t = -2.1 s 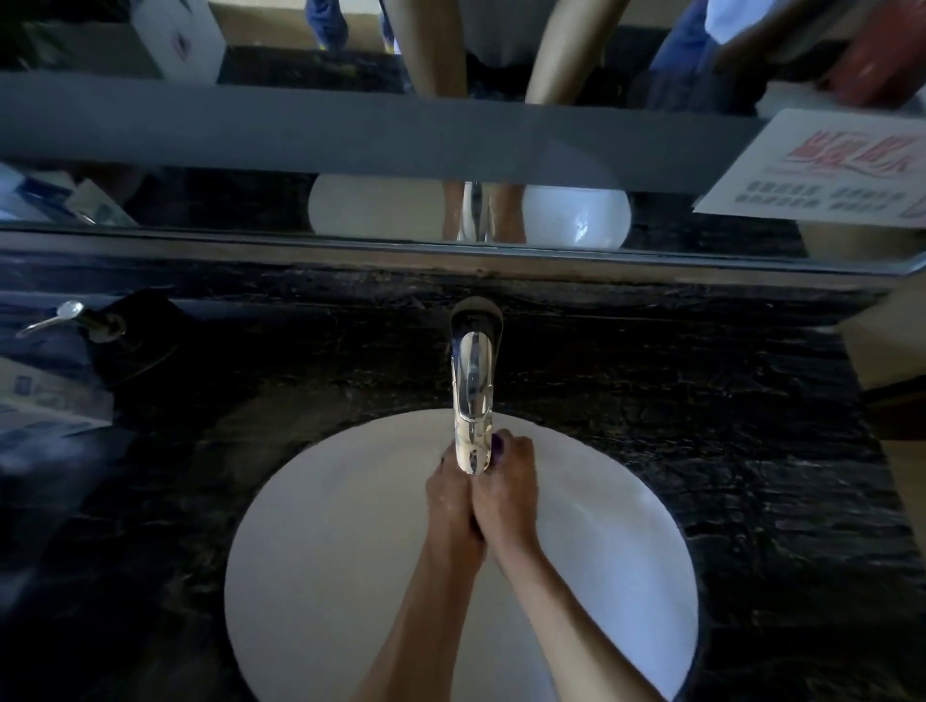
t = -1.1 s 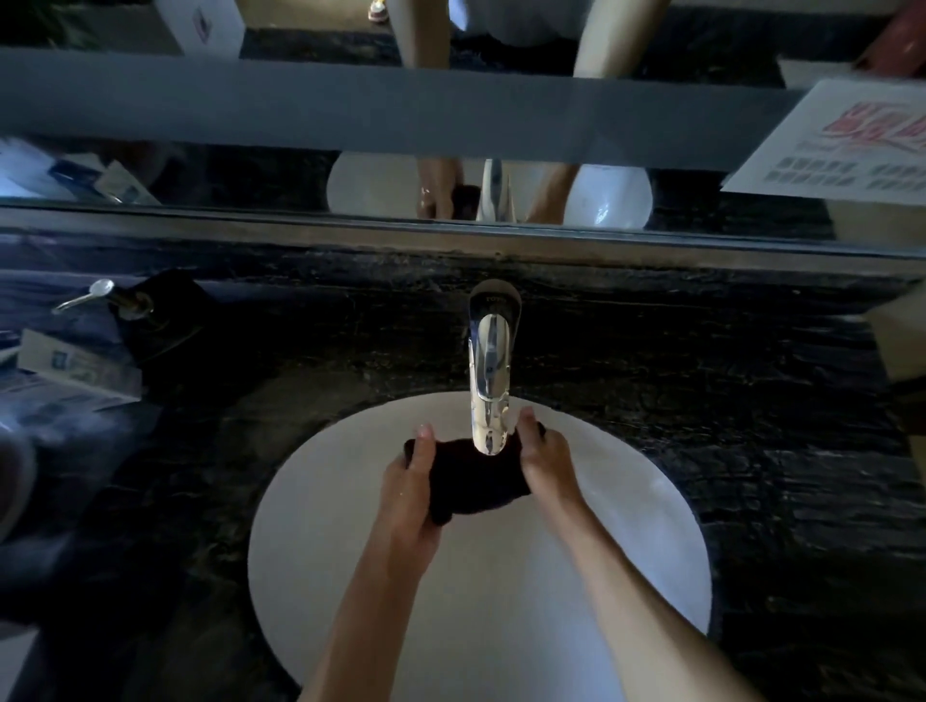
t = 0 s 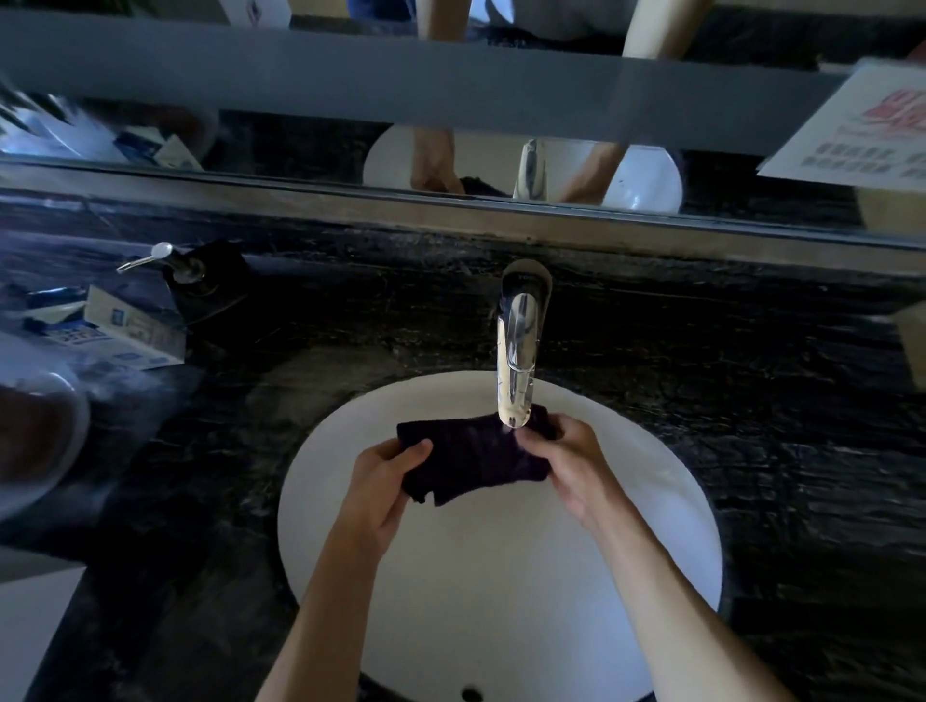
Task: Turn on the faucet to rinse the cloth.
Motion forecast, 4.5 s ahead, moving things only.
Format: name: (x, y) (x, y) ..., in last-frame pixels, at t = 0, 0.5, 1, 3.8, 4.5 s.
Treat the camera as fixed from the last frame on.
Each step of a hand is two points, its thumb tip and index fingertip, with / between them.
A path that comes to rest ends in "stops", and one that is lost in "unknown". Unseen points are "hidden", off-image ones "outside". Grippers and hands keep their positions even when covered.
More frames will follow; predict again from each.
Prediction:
purple cloth: (473, 454) (538, 444) (547, 450) (485, 460) (514, 451)
left hand: (429, 447)/(435, 440) (483, 424)/(500, 418) (491, 420)/(511, 417) (465, 422)/(467, 421) (461, 424)/(472, 426)
right hand: (515, 435)/(516, 426) (579, 406)/(583, 400) (591, 416)/(587, 406) (528, 396)/(510, 435) (551, 423)/(547, 413)

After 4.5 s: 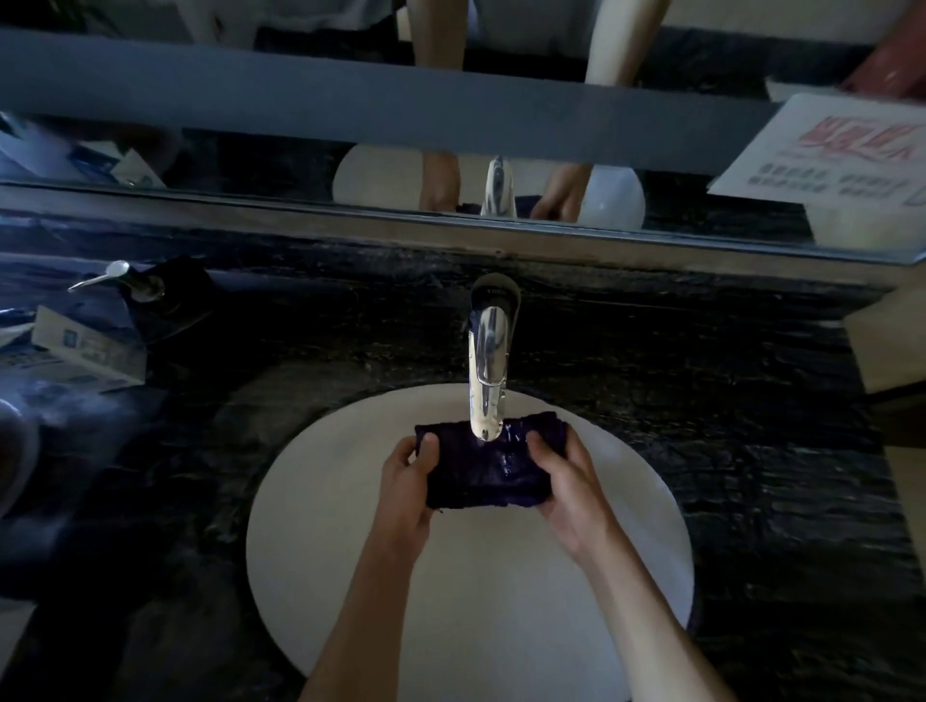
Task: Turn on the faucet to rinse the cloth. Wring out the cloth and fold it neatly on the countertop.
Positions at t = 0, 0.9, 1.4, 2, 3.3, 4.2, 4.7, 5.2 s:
purple cloth: (489, 463) (470, 455) (479, 458) (484, 457) (454, 519) (517, 600) (546, 606) (526, 561)
left hand: (436, 438)/(447, 440) (433, 484)/(475, 486) (427, 477)/(489, 473) (481, 429)/(503, 428) (439, 499)/(444, 477) (522, 642)/(458, 518) (551, 572)/(605, 591) (580, 639)/(573, 604)
right hand: (525, 434)/(521, 424) (485, 443)/(478, 422) (499, 446)/(487, 427) (549, 381)/(535, 399) (509, 516)/(496, 504) (545, 568)/(517, 550) (540, 514)/(522, 552) (499, 530)/(525, 546)

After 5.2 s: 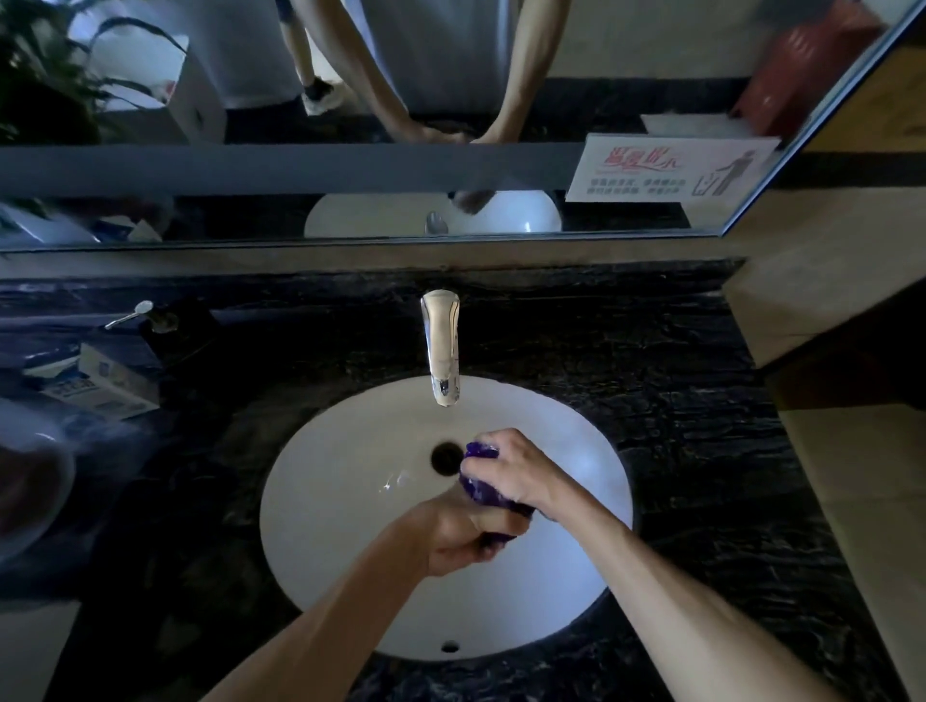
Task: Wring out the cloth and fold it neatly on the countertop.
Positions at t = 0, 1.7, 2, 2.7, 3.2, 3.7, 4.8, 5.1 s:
purple cloth: (486, 486) (473, 464) (469, 462) (471, 482) (431, 477) (464, 503) (761, 529) (741, 550)
left hand: (531, 533)/(525, 514) (511, 511)/(497, 497) (491, 499)/(489, 492) (495, 510)/(487, 492) (458, 494)/(447, 477) (431, 486)/(450, 467) (696, 515)/(703, 500) (691, 543)/(671, 516)
right hand: (464, 468)/(484, 475) (461, 461)/(479, 457) (468, 470)/(474, 473) (463, 452)/(464, 451) (481, 472)/(477, 489) (519, 533)/(519, 510) (846, 535)/(839, 521) (822, 566)/(811, 559)

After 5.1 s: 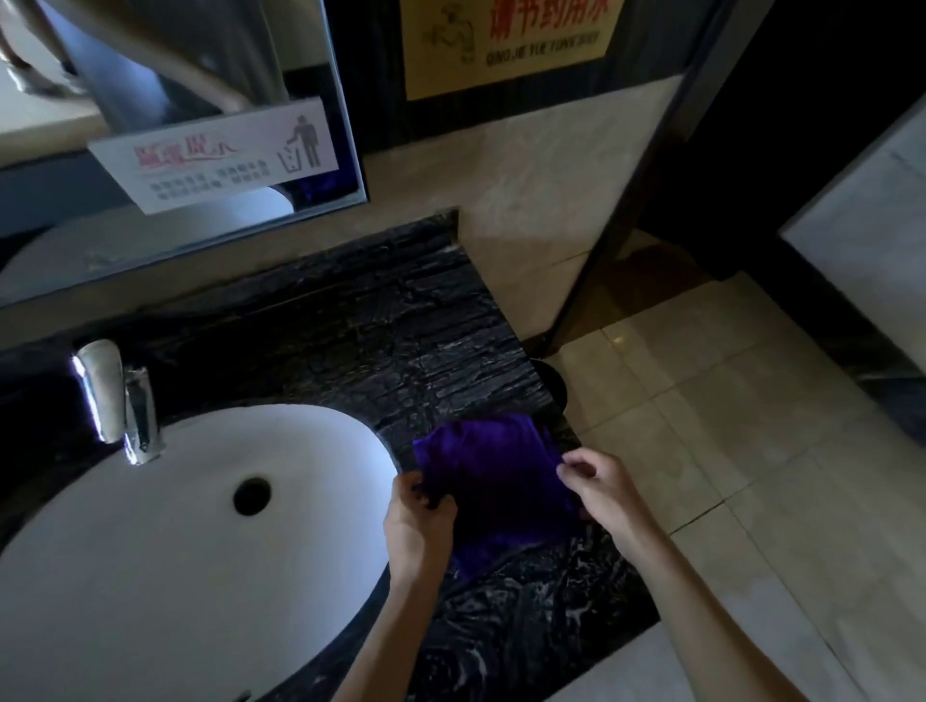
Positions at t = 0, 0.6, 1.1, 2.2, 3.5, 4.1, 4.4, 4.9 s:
purple cloth: (495, 485) (495, 485) (481, 529) (486, 496) (475, 455) (462, 439) (464, 446) (463, 439)
left hand: (445, 499)/(426, 479) (453, 557)/(454, 547) (407, 542)/(401, 529) (445, 552)/(438, 562) (384, 363)/(386, 363) (364, 340)/(359, 333) (371, 344)/(373, 330) (371, 328)/(367, 320)
right hand: (563, 471)/(561, 466) (579, 506)/(577, 499) (545, 523)/(559, 541) (546, 509)/(562, 504) (525, 344)/(527, 334) (484, 304)/(482, 306) (459, 318)/(460, 309) (472, 302)/(478, 303)

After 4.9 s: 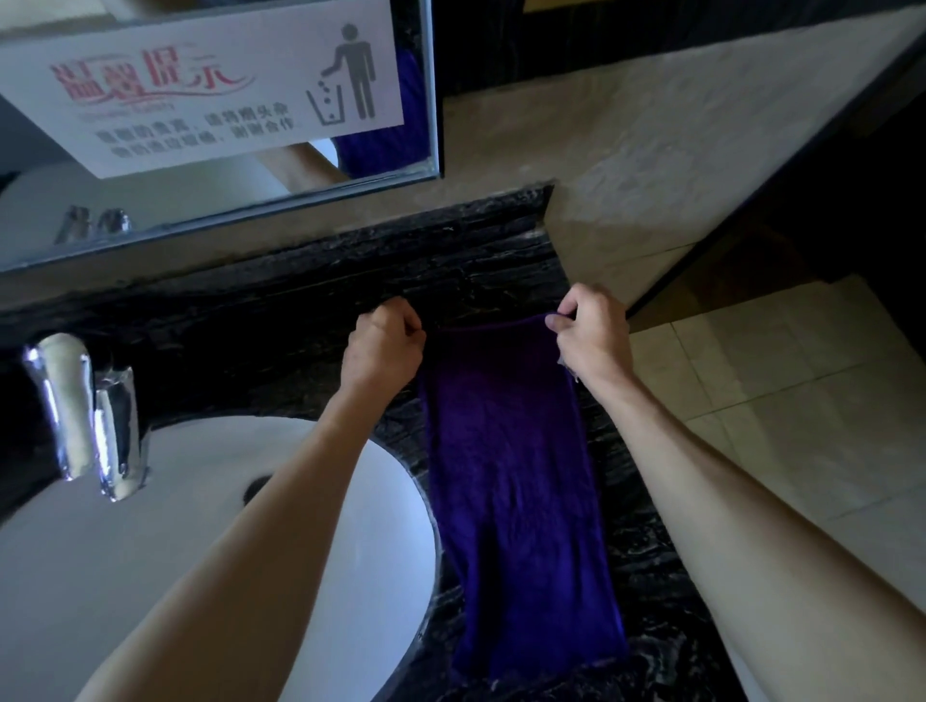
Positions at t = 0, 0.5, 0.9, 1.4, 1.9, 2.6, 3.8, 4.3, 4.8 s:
purple cloth: (517, 489) (513, 486) (514, 476) (515, 487) (519, 483) (525, 500) (541, 513) stops
left hand: (418, 333)/(415, 323) (422, 611)/(432, 580) (466, 662)/(462, 661) (433, 692)/(454, 668) (461, 645)/(457, 637) (465, 662)/(461, 660) (428, 358)/(415, 337) (422, 372)/(423, 365) (410, 364)/(415, 349)
right hand: (552, 313)/(561, 318) (610, 552)/(612, 521) (602, 636)/(624, 638) (613, 638)/(621, 643) (653, 615)/(659, 617) (649, 623)/(675, 641) (557, 334)/(549, 318) (542, 337)/(553, 333) (539, 337)/(541, 319)

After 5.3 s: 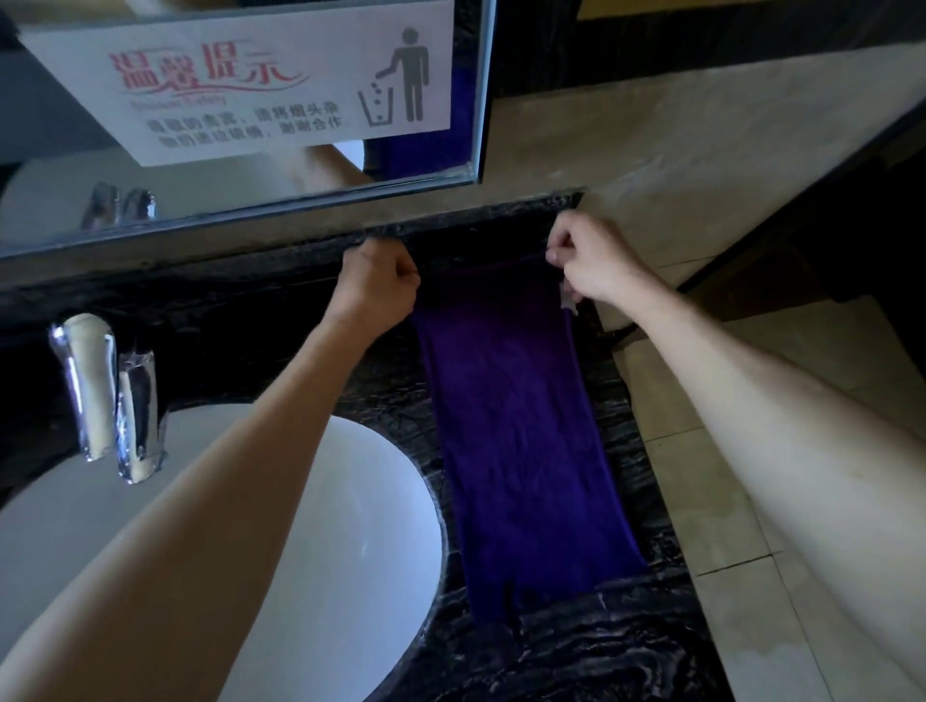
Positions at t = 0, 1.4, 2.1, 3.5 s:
purple cloth: (521, 431) (528, 471) (534, 476) (493, 382)
left hand: (405, 276)/(413, 280) (469, 575)/(471, 572) (429, 401)/(426, 386) (445, 346)/(439, 309)
right hand: (553, 249)/(551, 255) (626, 528)/(620, 526) (578, 368)/(570, 346) (519, 316)/(522, 280)

